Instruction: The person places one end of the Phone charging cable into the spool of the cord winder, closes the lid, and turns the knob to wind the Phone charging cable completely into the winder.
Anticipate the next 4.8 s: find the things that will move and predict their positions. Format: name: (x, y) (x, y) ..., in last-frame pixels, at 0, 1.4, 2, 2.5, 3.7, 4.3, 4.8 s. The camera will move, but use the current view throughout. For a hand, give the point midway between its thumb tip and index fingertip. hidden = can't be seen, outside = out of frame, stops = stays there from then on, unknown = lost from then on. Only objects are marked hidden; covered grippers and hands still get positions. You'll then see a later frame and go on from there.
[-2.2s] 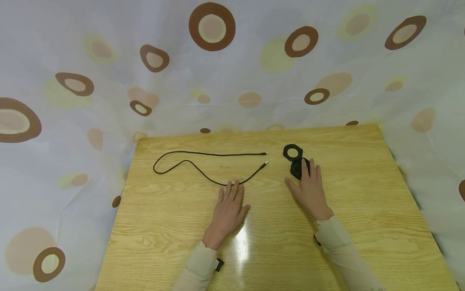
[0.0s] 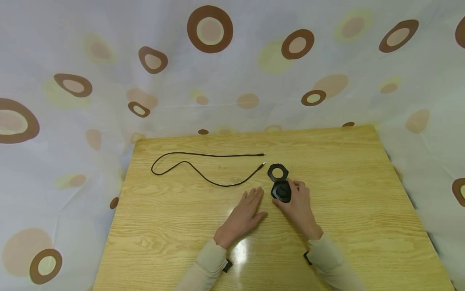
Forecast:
black hexagonal cord winder: (281, 189) (271, 197) stops
right hand: (285, 187) (277, 196) stops

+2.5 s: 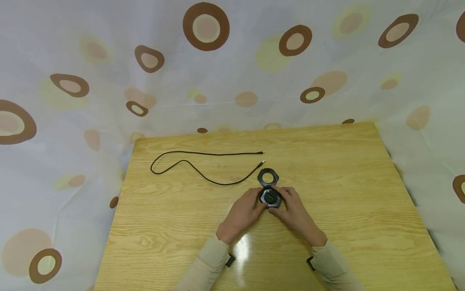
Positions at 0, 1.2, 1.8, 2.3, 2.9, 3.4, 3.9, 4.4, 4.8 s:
left hand: (269, 193) (271, 195) (270, 195) (272, 193) (260, 177) (250, 161) (247, 156) stops
right hand: (275, 195) (276, 196) (276, 194) (276, 194) (276, 193) (278, 190) (278, 188) stops

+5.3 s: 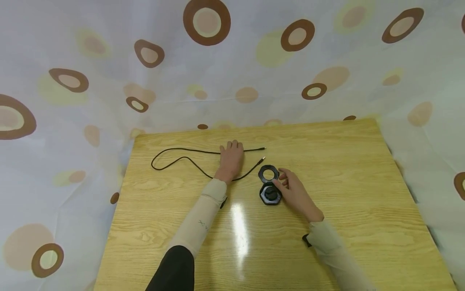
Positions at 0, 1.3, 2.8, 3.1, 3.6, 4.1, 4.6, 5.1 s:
black phone charging cable: (184, 157) (187, 161) (186, 170) (187, 172) (188, 176) (189, 179) stops
left hand: (244, 152) (256, 162) (266, 178) (267, 181) (264, 187) (264, 189) stops
right hand: (280, 173) (279, 167) (283, 181) (282, 183) (283, 189) stops

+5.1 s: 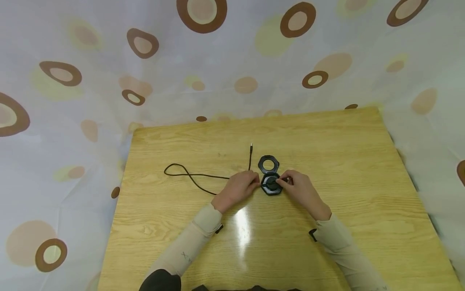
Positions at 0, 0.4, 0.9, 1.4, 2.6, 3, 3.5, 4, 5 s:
left hand: (264, 183) (264, 183) (264, 184) (264, 183) (271, 179) stops

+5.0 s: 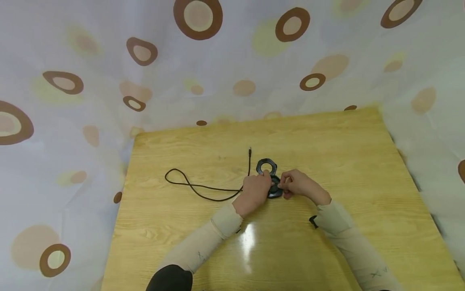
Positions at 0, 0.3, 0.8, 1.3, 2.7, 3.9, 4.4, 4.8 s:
left hand: (273, 181) (273, 182) (274, 181) (274, 181) (270, 179) (266, 188) stops
right hand: (283, 186) (284, 186) (288, 183) (288, 182) (292, 181) (280, 182) (283, 180) (285, 183)

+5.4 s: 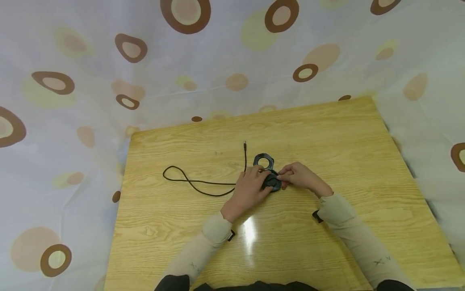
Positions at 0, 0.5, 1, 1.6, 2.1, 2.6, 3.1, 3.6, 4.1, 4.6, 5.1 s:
left hand: (274, 178) (278, 178) (280, 178) (280, 179) (280, 179) (281, 179) (280, 178) (263, 162) (263, 161) (265, 161) (265, 172)
right hand: (281, 176) (284, 179) (287, 178) (288, 179) (291, 179) (295, 179) (295, 179) (295, 166) (285, 158) (289, 155) (290, 162)

